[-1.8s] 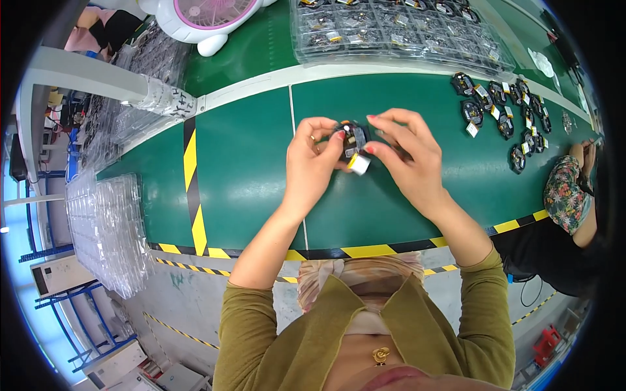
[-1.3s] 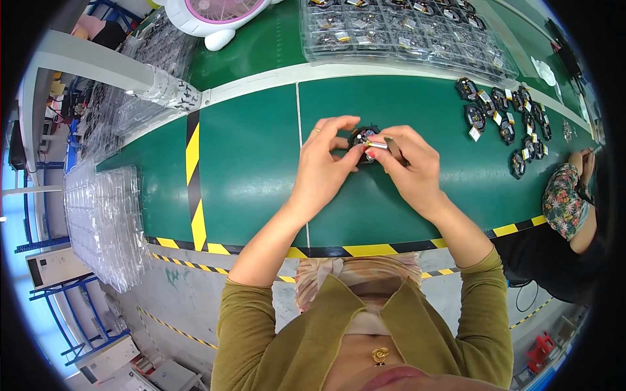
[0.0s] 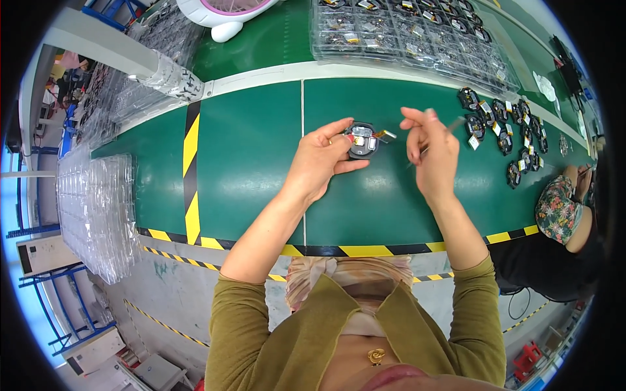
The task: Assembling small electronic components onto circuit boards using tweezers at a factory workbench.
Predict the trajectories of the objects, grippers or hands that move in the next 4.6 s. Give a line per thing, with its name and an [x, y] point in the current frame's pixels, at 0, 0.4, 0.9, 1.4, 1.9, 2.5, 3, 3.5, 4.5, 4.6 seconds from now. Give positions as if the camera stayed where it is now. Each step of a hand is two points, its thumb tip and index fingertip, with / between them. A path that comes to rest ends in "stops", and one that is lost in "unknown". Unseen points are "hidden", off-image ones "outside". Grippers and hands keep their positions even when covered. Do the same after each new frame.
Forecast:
metal tweezers: [436, 141] [398, 140] [399, 143] [396, 153] [394, 150] [398, 137] [400, 138] hidden [404, 138] [404, 138]
right hand: [429, 114]/[405, 115] [404, 130]/[391, 127] [396, 135]/[385, 127] [384, 148]/[380, 138] [384, 146]/[377, 135] [398, 132]/[386, 126] [402, 131]/[392, 123] unknown

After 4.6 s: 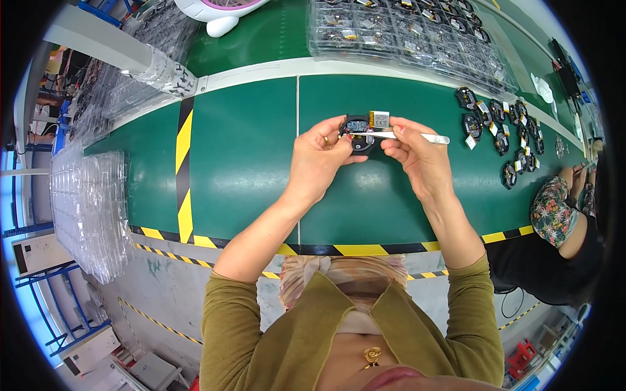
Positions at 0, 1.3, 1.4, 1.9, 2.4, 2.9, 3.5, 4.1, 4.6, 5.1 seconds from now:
metal tweezers: [400, 136] [403, 136] [403, 136] [411, 133] [361, 173] [363, 160] [480, 133] [524, 29] [462, 10] [432, 6]
round black circuit module with battery: [357, 134] [358, 134] [359, 134] [348, 131] [356, 133] [347, 129] [464, 164] [527, 194] stops
round black circuit module with battery: hidden hidden hidden hidden hidden hidden hidden hidden outside [311, 4]
round black circuit module with battery: hidden hidden hidden hidden hidden hidden hidden hidden [443, 13] [423, 11]
round black circuit module with battery: [466, 98] [466, 98] [466, 98] [466, 98] [466, 98] [466, 98] [493, 107] [533, 108] hidden hidden
round black circuit module with battery: [471, 126] [471, 126] [471, 126] [471, 126] [471, 126] [471, 126] [500, 129] [522, 111] hidden hidden
left hand: [350, 135]/[354, 117] [348, 135]/[356, 118] [348, 134]/[356, 118] [337, 119]/[346, 113] [338, 118]/[355, 120] [335, 119]/[338, 102] [486, 167]/[503, 133] [481, 113]/[487, 99] [339, 5]/[323, 1] [329, 2]/outside
right hand: [402, 127]/[391, 120] [404, 128]/[392, 117] [405, 127]/[393, 117] [404, 129]/[401, 113] [355, 166]/[348, 173] [356, 160]/[354, 161] [482, 183]/[465, 165] [520, 44]/[516, 33] [445, 24]/[451, 25] [425, 7]/[436, 11]

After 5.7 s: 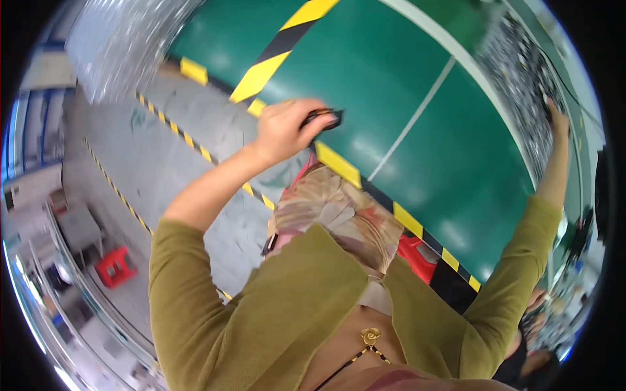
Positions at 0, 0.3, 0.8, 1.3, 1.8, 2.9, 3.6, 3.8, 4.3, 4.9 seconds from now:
metal tweezers: [550, 83] [555, 79] [562, 71] [559, 100] [480, 104] hidden hidden [530, 72] [538, 70] [548, 67]
round black circuit module with battery: [323, 119] [324, 106] [323, 97] [329, 102] [338, 103] [427, 87] stops
round black circuit module with battery: [548, 106] [552, 91] [564, 74] [542, 100] [458, 109] stops
round black circuit module with battery: hidden hidden hidden hidden hidden [525, 69] [524, 65] [523, 79] [525, 53] [538, 67]
round black circuit module with battery: hidden hidden hidden hidden hidden [492, 19] [485, 18] [493, 16] [497, 30] [502, 50]
left hand: [325, 116]/[317, 105] [323, 107]/[314, 96] [316, 94]/[320, 89] [315, 95]/[320, 92] [335, 92]/[334, 95] [492, 31]/[482, 19] [486, 21]/[482, 8] [498, 22]/[487, 13] [503, 30]/[499, 25] [508, 54]/[502, 41]
right hand: [539, 90]/[543, 98] [554, 85]/[555, 99] [571, 71]/[572, 84] [548, 93]/[544, 102] [466, 100]/[472, 108] [517, 75]/[526, 80] [516, 75]/[524, 78] [522, 72]/[525, 76] [511, 48]/[519, 59] [539, 64]/[543, 68]

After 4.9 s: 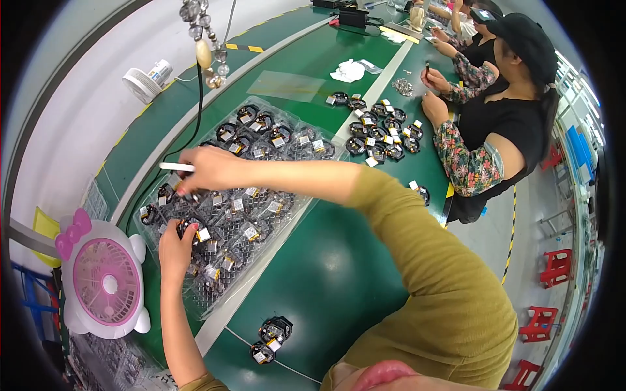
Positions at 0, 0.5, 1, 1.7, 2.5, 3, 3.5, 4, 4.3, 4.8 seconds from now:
metal tweezers: [182, 167] [291, 299] hidden hidden hidden [323, 322] [296, 323] [308, 328] stops
round black circuit module with battery: [189, 190] [286, 323] stops
round black circuit module with battery: hidden [298, 295] [278, 321] stops
round black circuit module with battery: [191, 231] [229, 329] [250, 354] [274, 340] [292, 346] [294, 347] stops
left hand: [192, 225]/[181, 224] [232, 325]/[225, 316] [245, 351]/[217, 335] [275, 345]/[262, 334] [297, 346]/[274, 338] [292, 351]/[287, 351] [292, 352]/[290, 351] [296, 350]/[285, 343] [294, 348]/[287, 351] [297, 349]/[292, 352]
right hand: [184, 196]/[187, 171] [298, 317]/[285, 299] outside [293, 337]/[277, 328] [302, 335]/[300, 330] [304, 335]/[306, 333] [300, 338]/[287, 329] [304, 340]/[298, 336] [305, 339]/[296, 334] [308, 341]/[304, 339]

